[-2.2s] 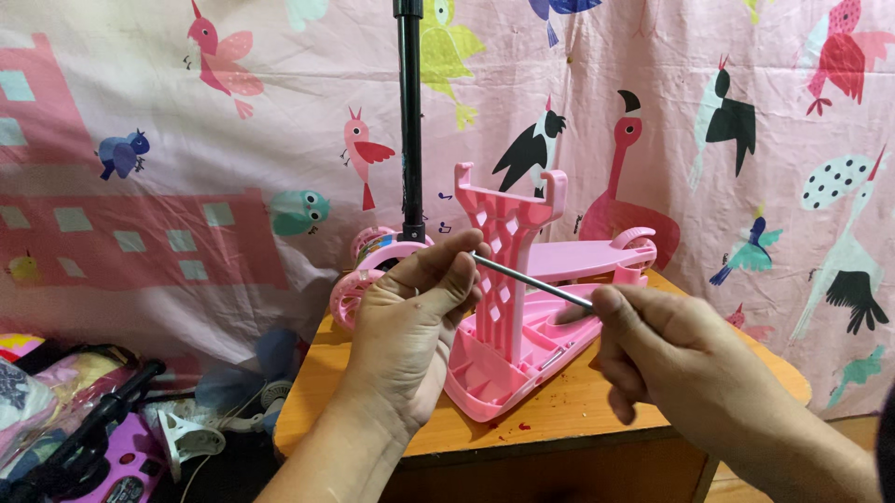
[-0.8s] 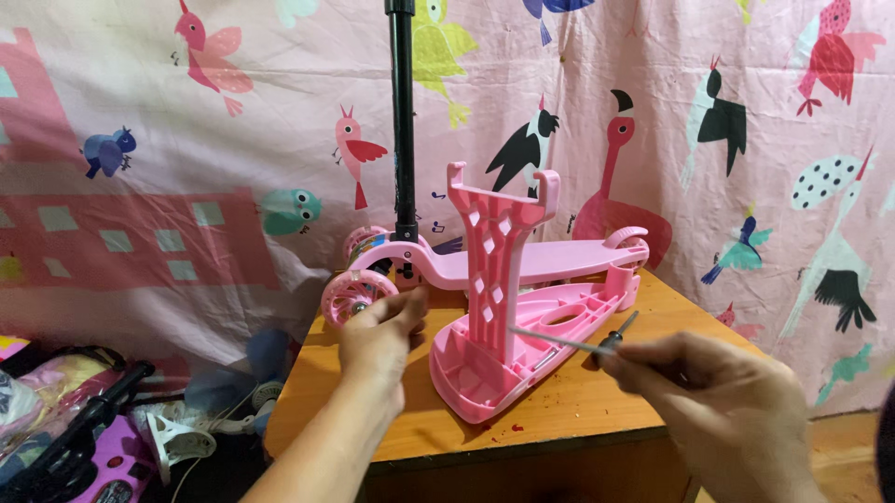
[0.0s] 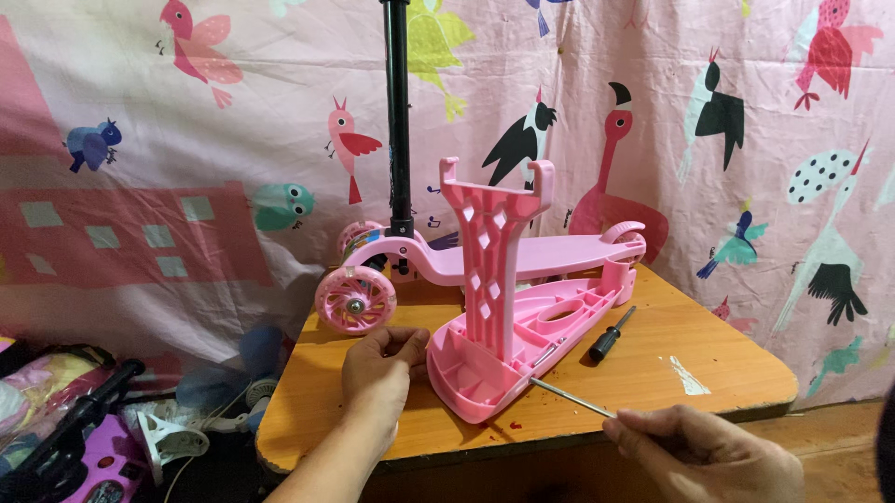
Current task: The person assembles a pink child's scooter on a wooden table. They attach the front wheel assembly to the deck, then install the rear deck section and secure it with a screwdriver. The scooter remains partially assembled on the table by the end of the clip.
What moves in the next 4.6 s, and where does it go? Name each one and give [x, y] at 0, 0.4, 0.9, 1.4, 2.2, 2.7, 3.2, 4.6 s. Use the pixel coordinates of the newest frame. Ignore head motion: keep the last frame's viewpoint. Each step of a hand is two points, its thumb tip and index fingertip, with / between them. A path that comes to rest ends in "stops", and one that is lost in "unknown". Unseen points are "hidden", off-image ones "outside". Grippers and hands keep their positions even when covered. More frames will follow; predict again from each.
left hand: [421, 331]/[425, 335] [433, 341]/[431, 342] [434, 348]/[428, 347] [435, 343]/[432, 345] [450, 307]/[453, 311] [493, 300]/[497, 301] [485, 299]/[492, 298] [494, 303]/[496, 305]
right hand: [626, 435]/[630, 428] [614, 444]/[626, 446] [608, 452]/[618, 445] [614, 420]/[606, 402] [602, 428]/[613, 433] [601, 431]/[621, 433] [610, 425]/[628, 427] [634, 438]/[646, 440]

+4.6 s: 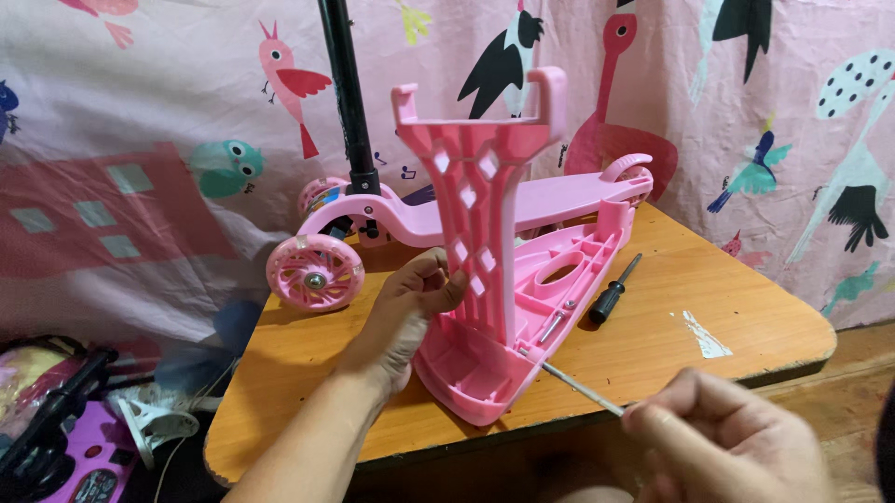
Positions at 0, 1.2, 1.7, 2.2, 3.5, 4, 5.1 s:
long silver metal rod: [585, 390] [643, 402] [611, 392] [567, 388] [563, 370] [576, 378] [574, 387]
pink lattice support bracket: [480, 224] [508, 224] [499, 217] [485, 218] [480, 218] [497, 216] [475, 229]
left hand: [469, 274]/[473, 275] [484, 282]/[481, 275] [496, 273]/[504, 276] [484, 267]/[497, 271] [481, 256]/[491, 270] [496, 266]/[508, 268] [496, 308]/[496, 256]
right hand: [644, 418]/[658, 419] [734, 412]/[730, 422] [672, 411]/[668, 411] [616, 422]/[616, 438] [602, 392]/[624, 439] [619, 398]/[634, 434] [613, 413]/[627, 446]

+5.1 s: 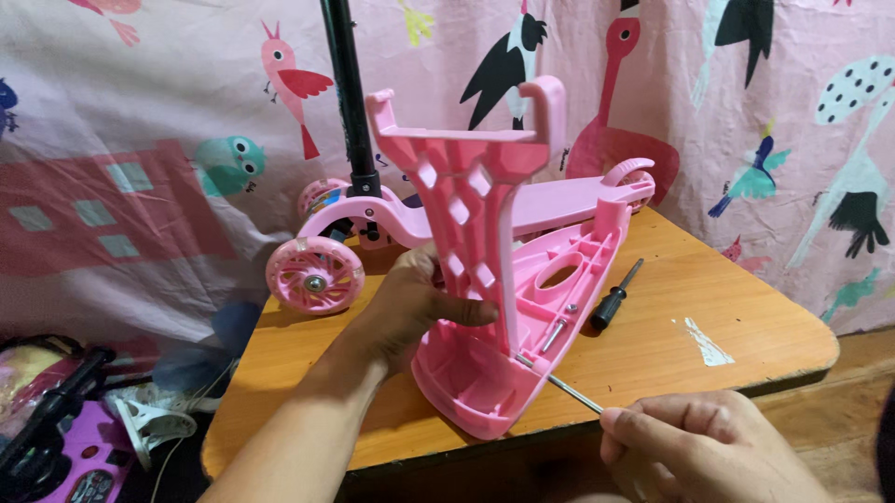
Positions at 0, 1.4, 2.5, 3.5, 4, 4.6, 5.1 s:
long silver metal rod: [573, 394] [568, 375] [565, 400] [583, 418] [577, 425] [532, 375] [538, 372]
pink oval plastic seat base: [529, 324] [520, 325] [534, 351] stops
pink lattice support bracket: [474, 235] [507, 223] [572, 284] [567, 285] [571, 282] [563, 280] [563, 287]
left hand: [495, 315]/[496, 262] [507, 267]/[492, 286] [548, 299]/[493, 304] [523, 343]/[483, 309] [519, 370]/[479, 308] [513, 356]/[477, 321] [478, 329]/[461, 316]
right hand: [612, 421]/[626, 454] [598, 397]/[623, 436] [594, 430]/[608, 452] [625, 456]/[640, 460] [614, 461]/[626, 455] [562, 412]/[570, 416] [595, 430]/[585, 398]

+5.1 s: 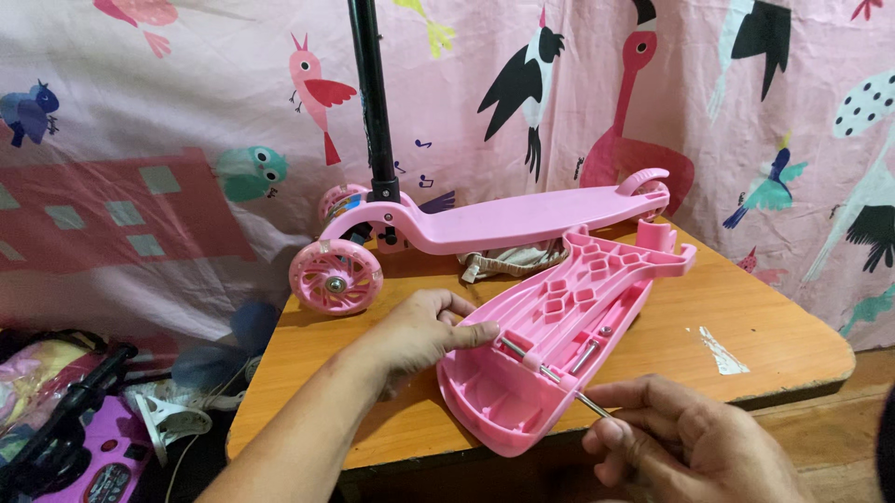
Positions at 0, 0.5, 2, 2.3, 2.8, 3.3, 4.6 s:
long silver metal rod: [554, 377] [550, 367] [532, 357] [527, 357] [521, 359] [518, 354] [523, 360]
pink lattice support bracket: [580, 293] [581, 287] [583, 291] [585, 284] [583, 290] [573, 291] [567, 235]
left hand: [496, 333]/[479, 320] [496, 333]/[481, 324] [482, 321]/[483, 322] [483, 332]/[484, 322] [489, 329]/[495, 330] [480, 317]/[492, 333] [460, 311]/[488, 320]
right hand: [610, 436]/[600, 404] [611, 411]/[598, 398] [602, 376]/[596, 391] [588, 378]/[587, 350] [577, 388]/[569, 363] [584, 283]/[603, 308] [545, 336]/[565, 263]

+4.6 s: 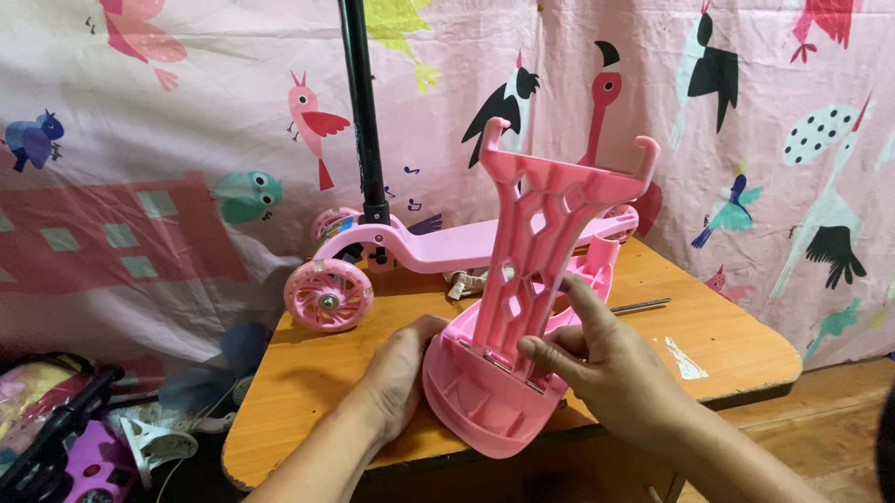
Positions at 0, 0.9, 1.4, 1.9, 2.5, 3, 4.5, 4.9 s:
long silver metal rod: [502, 366] [502, 365] [502, 366] [495, 358] [499, 362] [490, 355] [469, 352] [472, 344]
pink oval plastic seat base: [522, 355] [523, 353] [523, 356] [522, 350] [524, 349] [512, 345] [506, 332] [505, 331]
pink lattice support bracket: [538, 251] [538, 251] [544, 254] [538, 248] [523, 252] [542, 250] [512, 240] [533, 266]
black screwdriver: [629, 307] [629, 307] [629, 307] [629, 307] [629, 307] [629, 307] [587, 321] [620, 321]
left hand: [445, 322]/[471, 331] [482, 370]/[475, 328] [472, 346]/[473, 337] [460, 360]/[457, 326] [452, 350]/[470, 321] [461, 348]/[455, 309] [423, 320]/[427, 321] [424, 317]/[423, 306]
right hand: [521, 342]/[538, 277] [570, 407]/[556, 284] [562, 414]/[547, 291] [553, 408]/[541, 305] [552, 404]/[525, 309] [543, 404]/[513, 344] [584, 326]/[588, 310] [624, 329]/[623, 316]

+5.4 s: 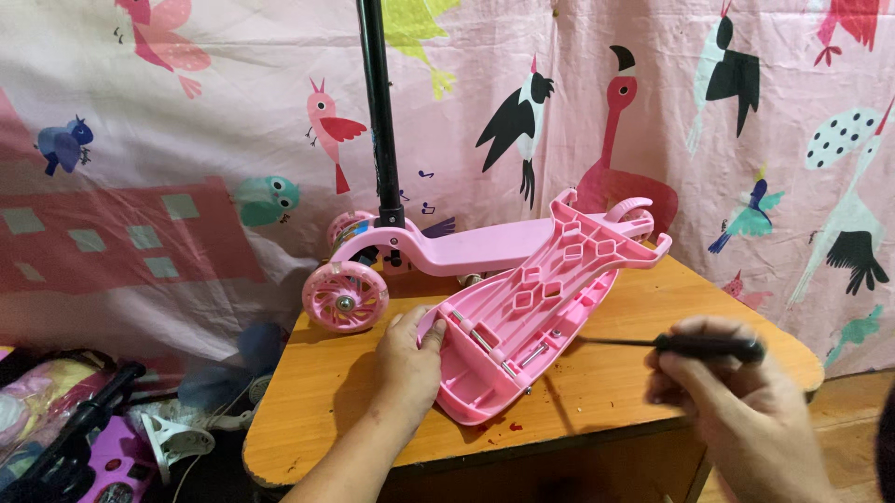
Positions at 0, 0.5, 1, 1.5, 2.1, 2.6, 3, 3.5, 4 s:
long silver metal rod: [487, 352] [486, 350] [489, 351] [490, 353] [491, 346] [506, 358] stops
pink lattice support bracket: [551, 277] [547, 274] [548, 275] [540, 274] [520, 276] [559, 299] [551, 295] [545, 296] [544, 251]
black screwdriver: [671, 345] [669, 409] [618, 363] [611, 376] [608, 346] [592, 369] [555, 298] [594, 263] [586, 260]
left hand: [441, 321]/[440, 310] [456, 325]/[450, 296] [463, 335]/[464, 311] [462, 341]/[459, 325] [462, 349]/[459, 337] [470, 352]/[469, 319] [470, 353]/[467, 319] [468, 342]/[453, 345] [463, 341]/[453, 345]
right hand: [683, 359]/[681, 337] [663, 400]/[657, 381] [625, 382]/[620, 363] [618, 395]/[615, 375] [601, 358]/[594, 344] [592, 377]/[592, 374] [518, 314]/[550, 308] [552, 301]/[595, 287] [531, 305]/[589, 267]

